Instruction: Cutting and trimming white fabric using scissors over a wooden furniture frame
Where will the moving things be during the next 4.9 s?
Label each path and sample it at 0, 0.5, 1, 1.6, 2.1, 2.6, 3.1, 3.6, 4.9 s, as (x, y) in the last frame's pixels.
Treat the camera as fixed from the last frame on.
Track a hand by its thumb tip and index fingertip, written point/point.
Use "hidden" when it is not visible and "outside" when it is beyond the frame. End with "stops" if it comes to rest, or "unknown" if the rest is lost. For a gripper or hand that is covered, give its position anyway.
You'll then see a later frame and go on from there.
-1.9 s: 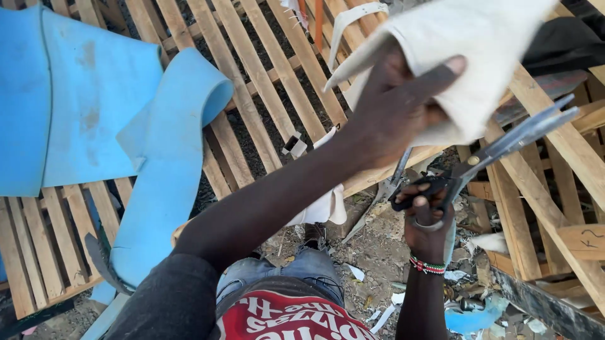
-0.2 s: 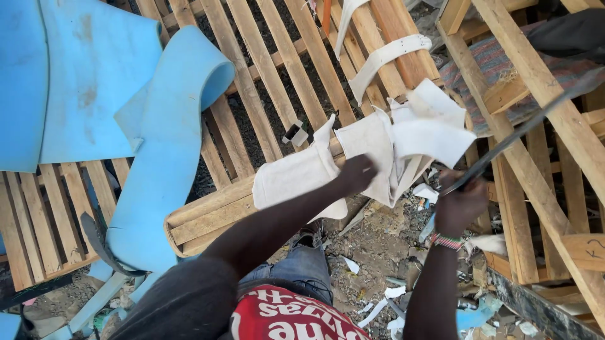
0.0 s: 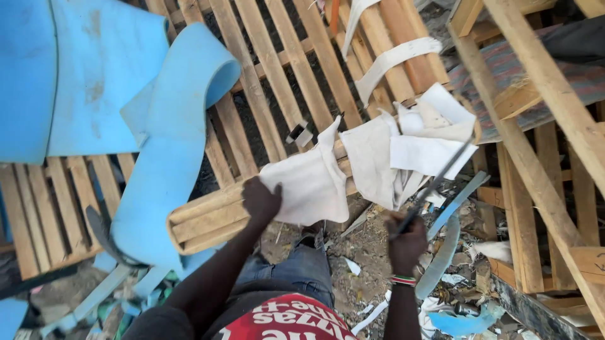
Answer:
large black-handled scissors: (430, 189) (352, 170) (294, 224) (244, 263) (237, 272) (254, 248) (283, 213) (277, 153) hidden
large white fabric piece: (304, 184) (268, 198) (170, 246) (79, 311) (36, 332) (99, 294) (138, 250) (99, 252) (85, 271)
left hand: (292, 184)/(273, 177) (236, 174)/(234, 177) (177, 234)/(178, 227) (148, 252)/(154, 255) (201, 269)/(223, 272) (230, 203)/(226, 194) (262, 170)/(265, 165) (252, 179)/(255, 177) (245, 179)/(251, 171)
right hand: (393, 213)/(401, 215) (333, 195)/(344, 196) (271, 256)/(282, 253) (223, 284)/(233, 286) (211, 289)/(219, 282) (241, 286)/(249, 283) (258, 235)/(269, 234) (256, 174)/(264, 174) unknown

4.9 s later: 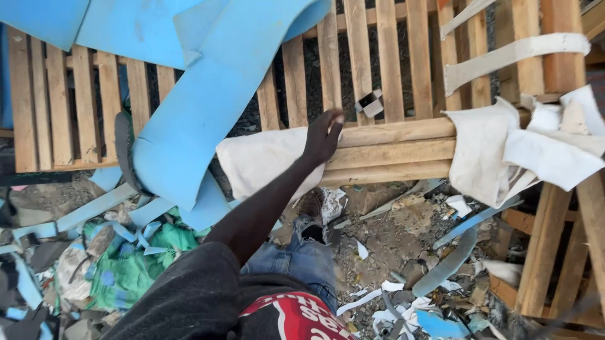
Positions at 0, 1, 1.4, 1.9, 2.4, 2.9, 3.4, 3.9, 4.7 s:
large black-handled scissors: hidden (340, 339) (325, 314) outside (265, 339) (245, 335) (243, 306) (251, 279) (261, 255)
large white fabric piece: (268, 163) (284, 170) (256, 191) (267, 185) (268, 196) (265, 201) (260, 202) (257, 196) (260, 189)
left hand: (341, 125)/(343, 119) (255, 213)/(268, 204) (233, 233)/(246, 215) (262, 228)/(258, 226) (266, 256)/(257, 239) (263, 258)/(242, 243) (265, 261)/(245, 248) (263, 265)/(238, 252) (245, 260)/(247, 260)

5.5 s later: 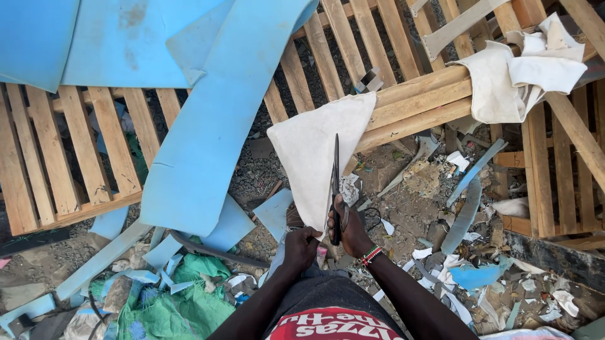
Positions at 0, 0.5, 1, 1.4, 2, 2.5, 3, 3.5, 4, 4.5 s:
large black-handled scissors: (336, 189) (335, 173) (335, 155) (337, 141) (341, 113) (341, 106) (365, 145) (470, 55) outside (533, 70)
large white fabric piece: (320, 151) (315, 152) (312, 155) (312, 153) (310, 155) (309, 152) (312, 150) (321, 122) (319, 135) (315, 145)
white fabric offcut strip: hidden hidden hidden hidden hidden hidden (363, 118) (464, 77) (581, 38) (506, 75)
left hand: (320, 233)/(320, 235) (315, 234)/(318, 233) (304, 243)/(312, 238) (300, 244)/(308, 240) (303, 246)/(308, 240) (301, 243)/(308, 238) (333, 217)/(330, 213) (359, 156)/(350, 162) (352, 191)/(342, 194) (332, 214)/(335, 207)
right hand: (339, 195)/(327, 215) (336, 178)/(326, 197) (336, 159)/(329, 179) (335, 143)/(329, 165) (346, 101)/(332, 130) (345, 91)/(333, 117) (344, 170)/(349, 175) (444, 101)/(448, 98) (566, 56)/(582, 48) (482, 115)/(491, 124)

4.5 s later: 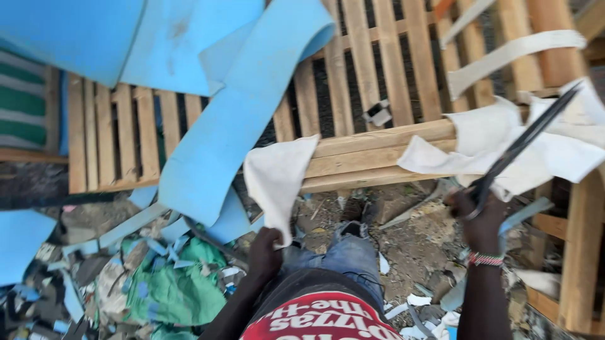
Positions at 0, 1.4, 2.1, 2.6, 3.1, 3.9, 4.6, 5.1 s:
large black-handled scissors: (515, 149) (276, 225) (229, 297) (203, 281) (210, 277) (233, 262) (256, 237) (254, 226)
large white fabric piece: (277, 179) (257, 197) (235, 199) (237, 200) (246, 196) (249, 200) stops
white fabric offcut strip: (444, 161) (420, 167) stops
left hand: (277, 248)/(280, 243) (229, 242)/(223, 228) (235, 242)/(207, 218) (247, 242)/(217, 225) (244, 242)/(220, 229) (239, 258)/(240, 251) (237, 265)/(237, 268) (227, 267)/(227, 271)
right hand: (449, 186)/(460, 197) (260, 249)/(265, 253) (247, 308)/outside (214, 277)/(198, 314) (220, 277)/(203, 305) (242, 263)/(227, 287) (261, 238)/(249, 255) (258, 226)/(246, 245)

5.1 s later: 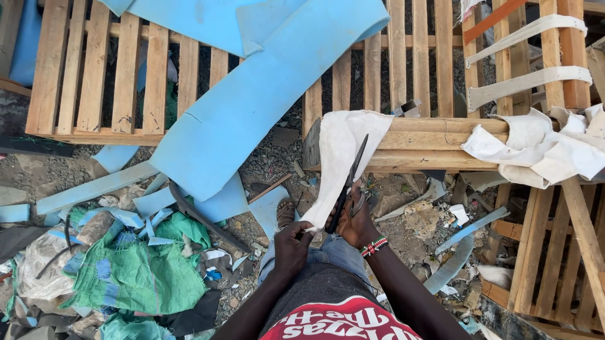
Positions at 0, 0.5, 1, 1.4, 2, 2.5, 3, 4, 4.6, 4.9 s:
large black-handled scissors: (347, 185) (347, 204) (356, 194) (360, 188) (363, 179) (358, 179) (371, 170) (375, 172) (397, 170) (407, 166)
large white fabric piece: (344, 159) (345, 159) (346, 162) (348, 168) (354, 173) (345, 176) (349, 189) (356, 153) (402, 105) (410, 125)
left hand: (312, 225)/(310, 229) (318, 224)/(316, 211) (321, 248)/(315, 247) (323, 254)/(308, 256) (319, 263)/(305, 266) (307, 253)/(301, 259) (315, 272)/(294, 273) (286, 228)/(281, 220) (388, 161)/(384, 162) (391, 181)/(377, 181)
right hand: (356, 184)/(330, 205) (357, 210)/(328, 229) (368, 197)/(342, 215) (371, 187)/(355, 213) (373, 176)/(349, 175) (367, 179)/(344, 198) (375, 174)/(348, 171) (380, 207)/(354, 205) (401, 223)/(373, 190) (412, 209)/(373, 198)

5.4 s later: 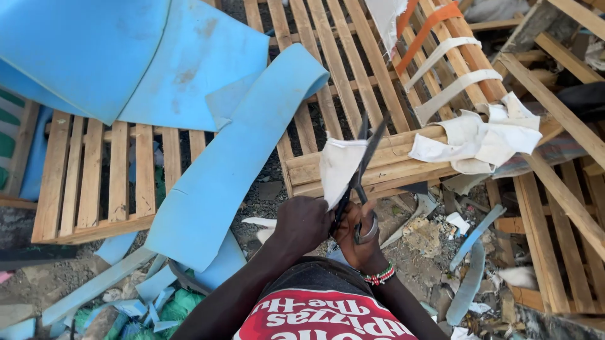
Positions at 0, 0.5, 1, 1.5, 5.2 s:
large black-handled scissors: (357, 179) (410, 165) (470, 130) (483, 64) (362, 94)
large white fabric piece: (338, 168) (336, 214) (444, 126) (442, 85) (386, 89)
left hand: (332, 213)/(319, 218) (333, 205)/(313, 216) (447, 149)/(429, 157) (418, 59)/(423, 65) unknown
right hand: (370, 199)/(335, 203) (394, 187)/(380, 195) (434, 159)/(438, 156) (462, 105)/(466, 105) (421, 285)/(425, 296)

